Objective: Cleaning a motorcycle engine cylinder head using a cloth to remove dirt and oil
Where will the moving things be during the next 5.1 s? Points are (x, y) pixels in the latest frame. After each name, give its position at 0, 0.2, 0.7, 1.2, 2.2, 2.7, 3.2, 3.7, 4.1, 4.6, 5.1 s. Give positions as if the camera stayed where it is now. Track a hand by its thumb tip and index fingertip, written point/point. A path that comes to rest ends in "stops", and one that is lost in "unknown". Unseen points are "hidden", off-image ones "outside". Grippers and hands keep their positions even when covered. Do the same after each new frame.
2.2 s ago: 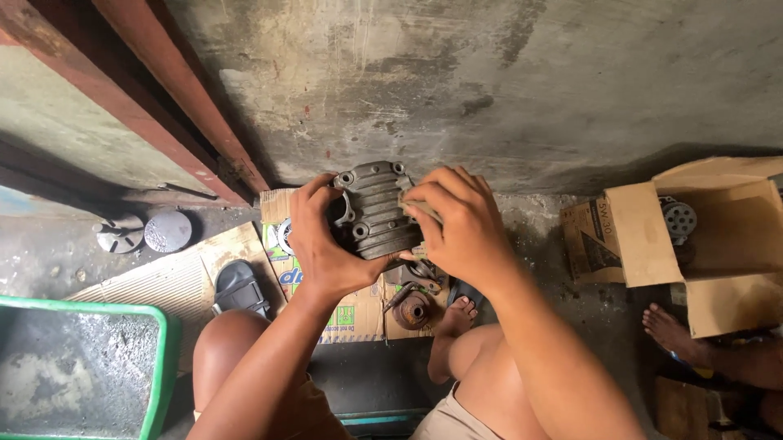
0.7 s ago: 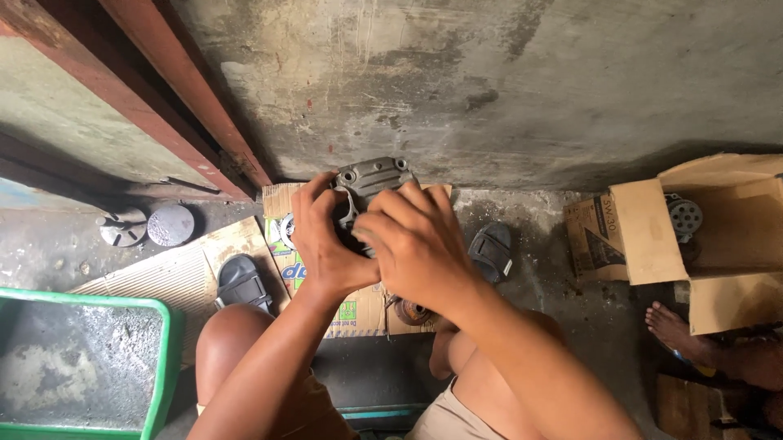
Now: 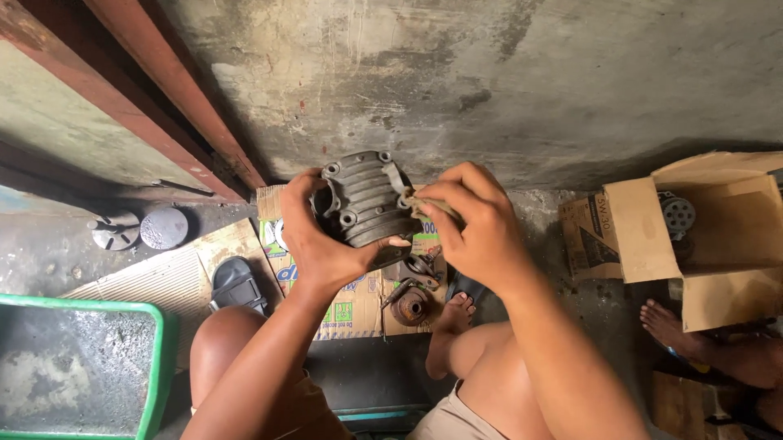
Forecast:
grey finned metal cylinder head: (367, 203) (373, 200) (358, 200) (361, 204) (378, 218) (398, 231) (412, 260) (414, 258) (407, 261) (394, 245) (370, 222)
small dirty brown cloth: (427, 207) (371, 230) (409, 212) (417, 215) (415, 192) (440, 194) (454, 205) (459, 202) (451, 205) (442, 189) (463, 180)
left hand: (402, 240)/(320, 190) (399, 223)/(340, 193) (396, 228)/(317, 188) (395, 239)/(312, 189) (380, 205)/(318, 182) (356, 184)/(347, 191) (364, 306)/(390, 183) (355, 281)/(391, 180) (348, 265)/(380, 184) (339, 230)/(367, 175) (362, 245)/(328, 160)
right hand: (425, 203)/(417, 200) (378, 243)/(373, 241) (410, 214)/(403, 215) (417, 208)/(409, 213) (398, 217)/(400, 176) (419, 209)/(419, 176) (433, 231)/(417, 196) (437, 232)/(425, 199) (431, 230)/(414, 197) (427, 181)/(407, 168) (452, 171)/(459, 160)

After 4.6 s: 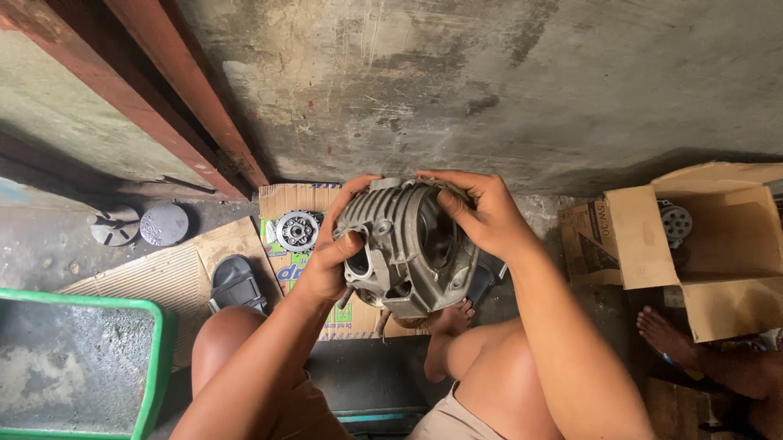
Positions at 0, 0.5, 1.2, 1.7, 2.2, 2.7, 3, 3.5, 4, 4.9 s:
grey finned metal cylinder head: (404, 248) (381, 225) (393, 227) (386, 214) (416, 202) (385, 211) (375, 208) (388, 212) (367, 209) (347, 196)
small dirty brown cloth: (453, 193) (474, 185) (448, 204) (439, 210) (461, 206) (416, 225) (410, 222) (418, 223) (411, 223) (399, 204)
left hand: (351, 232)/(378, 177) (374, 247)/(340, 162) (427, 278)/(368, 196) (414, 262)/(358, 179) (375, 204)/(369, 181) (368, 197)/(350, 177) (360, 195)/(334, 174) (362, 190)/(350, 177) (358, 186)/(328, 169) (348, 188)/(299, 157)
right hand: (438, 185)/(418, 171) (463, 176)/(471, 165) (426, 191)/(437, 194) (426, 199)/(434, 190) (450, 186)/(465, 198) (401, 213)/(416, 211) (400, 210)/(408, 201) (406, 211)/(415, 210) (397, 220)/(401, 213) (398, 203)/(389, 194)

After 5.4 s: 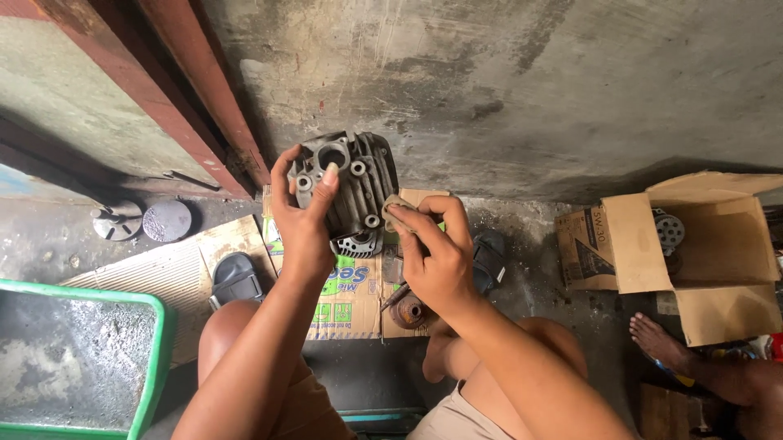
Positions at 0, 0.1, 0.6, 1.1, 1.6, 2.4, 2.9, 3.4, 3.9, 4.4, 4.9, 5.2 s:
grey finned metal cylinder head: (345, 183) (351, 185) (342, 185) (344, 184) (341, 183) (356, 186) (359, 187) (371, 192) (368, 194) (389, 205) stops
small dirty brown cloth: (399, 213) (396, 212) (387, 205) (376, 219) (384, 216) (400, 196) (396, 206) (422, 197) (436, 212) (450, 189) stops
left hand: (330, 169)/(294, 149) (342, 176)/(297, 148) (354, 186)/(297, 151) (322, 163)/(295, 149) (317, 165)/(287, 147) (349, 181)/(307, 147) (346, 183)/(309, 144) (369, 207)/(331, 149) (366, 201)/(331, 150) (398, 237)/(367, 167) (388, 237)/(360, 164) (401, 246)/(372, 168)
right hand: (401, 220)/(392, 209) (395, 218)/(388, 208) (391, 222)/(382, 198) (385, 233)/(372, 211) (398, 229)/(379, 211) (397, 217)/(388, 197) (402, 219)/(392, 190) (431, 192)/(415, 177) (435, 204)/(423, 194) (440, 177)/(433, 183) (448, 185)/(438, 190) (437, 185)/(436, 190)

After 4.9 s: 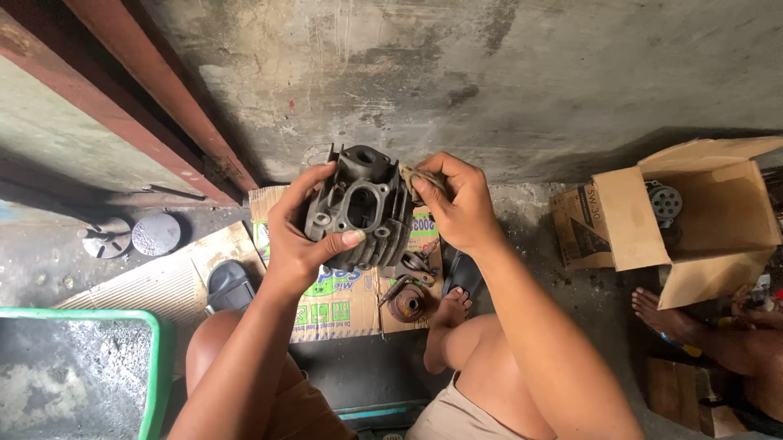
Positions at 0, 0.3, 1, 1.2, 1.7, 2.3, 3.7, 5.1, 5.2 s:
grey finned metal cylinder head: (358, 207) (360, 209) (357, 206) (357, 208) (353, 207) (341, 201) (342, 199) (354, 204) (352, 203)
small dirty brown cloth: (420, 182) (423, 183) (393, 207) (393, 209) (396, 211) (375, 194) (382, 192) (391, 190) (389, 187)
left hand: (362, 237)/(327, 164) (376, 245)/(339, 168) (405, 258)/(343, 175) (408, 252)/(348, 177) (388, 221)/(350, 178) (370, 209)/(330, 184) (376, 232)/(324, 193) (390, 249)/(313, 190) (388, 245)/(311, 189)
right hand: (422, 177)/(413, 183) (411, 179)/(411, 184) (391, 209)/(383, 201) (385, 206)/(381, 204) (385, 207)/(379, 212) (365, 200)/(369, 186) (370, 183)/(367, 187) (402, 182)/(390, 189) (398, 183)/(386, 186)

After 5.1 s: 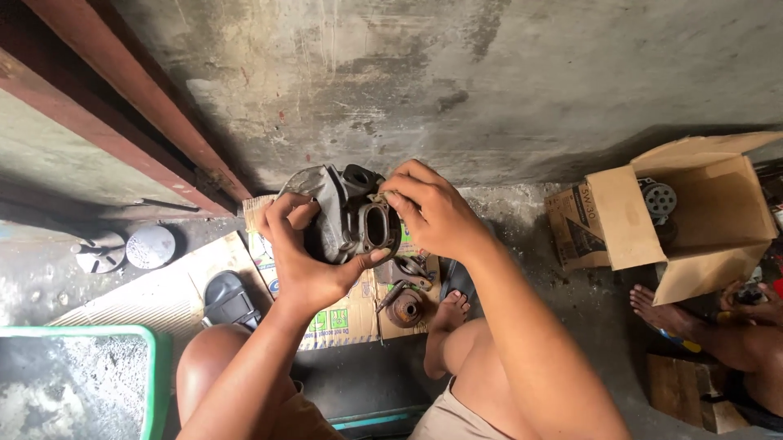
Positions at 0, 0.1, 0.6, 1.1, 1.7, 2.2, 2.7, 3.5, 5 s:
grey finned metal cylinder head: (346, 214) (344, 213) (345, 215) (338, 213) (332, 213) (339, 213) (328, 208) (339, 211) (342, 219)
small dirty brown cloth: (383, 198) (380, 195) (389, 203) (380, 199) (364, 227) (384, 197) (366, 226) (357, 217) (381, 208)
left hand: (384, 257)/(304, 201) (381, 254)/(302, 199) (383, 256)/(322, 214) (385, 254)/(318, 209) (369, 249)/(316, 210) (384, 249)/(323, 206) (365, 243)/(308, 204) (373, 235)/(324, 206) (376, 258)/(327, 219)
right hand: (394, 190)/(381, 197) (390, 191)/(377, 194) (375, 200)/(370, 192) (366, 194)/(364, 189) (360, 213)/(357, 222) (392, 198)/(384, 202) (372, 231)/(372, 235) (374, 224)/(362, 217) (380, 210)/(374, 213)

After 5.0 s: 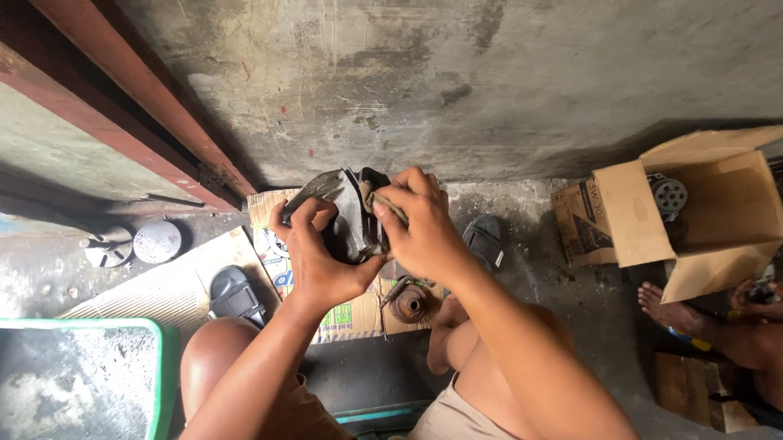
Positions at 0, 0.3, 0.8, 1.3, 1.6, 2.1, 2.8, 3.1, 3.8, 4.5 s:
grey finned metal cylinder head: (343, 214) (358, 215) (350, 217) (356, 214) (360, 216) (361, 218) (354, 223) (357, 232) (363, 226) (351, 223)
small dirty brown cloth: (382, 203) (410, 183) (387, 207) (389, 206) (402, 205) (386, 205) (396, 187) (391, 191) (408, 181) (407, 214)
left hand: (377, 253)/(328, 214) (400, 258)/(329, 206) (391, 262)/(334, 215) (401, 263)/(332, 199) (402, 266)/(333, 200) (404, 269)/(338, 204) (394, 276)/(325, 223) (392, 282)/(331, 233) (394, 281)/(315, 217) (389, 274)/(312, 225)
right hand: (381, 205)/(376, 208) (416, 176)/(405, 185) (386, 212)/(380, 214) (394, 205)/(385, 205) (410, 208)/(398, 210) (383, 200)/(376, 196) (391, 198)/(390, 191) (398, 190)/(387, 196) (413, 178)/(406, 186) (399, 211)/(395, 216)

